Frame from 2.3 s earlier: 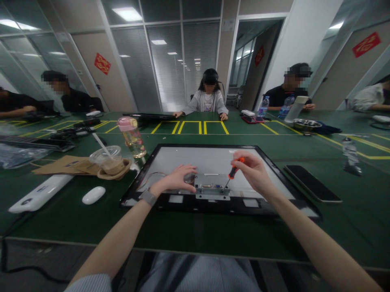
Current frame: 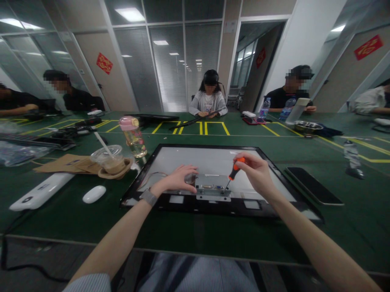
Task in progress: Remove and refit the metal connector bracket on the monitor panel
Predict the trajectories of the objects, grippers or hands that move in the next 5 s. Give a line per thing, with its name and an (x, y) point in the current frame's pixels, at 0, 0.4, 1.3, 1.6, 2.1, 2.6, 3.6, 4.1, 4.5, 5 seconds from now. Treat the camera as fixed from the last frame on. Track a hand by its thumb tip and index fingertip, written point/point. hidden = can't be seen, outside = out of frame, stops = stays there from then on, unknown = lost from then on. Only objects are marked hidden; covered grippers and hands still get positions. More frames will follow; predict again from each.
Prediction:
right hand: (236, 163)/(236, 158) (241, 158)/(235, 155) (240, 163)/(236, 160) (240, 162)/(235, 159) (241, 162)/(238, 162) (239, 162)/(236, 157) (242, 158)/(235, 154) (239, 160)/(234, 153) stops

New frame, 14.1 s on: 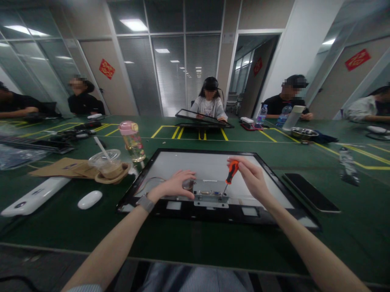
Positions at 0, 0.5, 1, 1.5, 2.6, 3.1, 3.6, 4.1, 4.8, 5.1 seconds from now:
right hand: (238, 164)/(230, 161) (240, 163)/(230, 159) (240, 163)/(230, 158) (240, 164)/(231, 160) (236, 167)/(231, 164) (238, 167)/(232, 164) (238, 167)/(231, 163) (240, 163)/(231, 160) (239, 166)/(235, 167) (239, 163)/(232, 160)

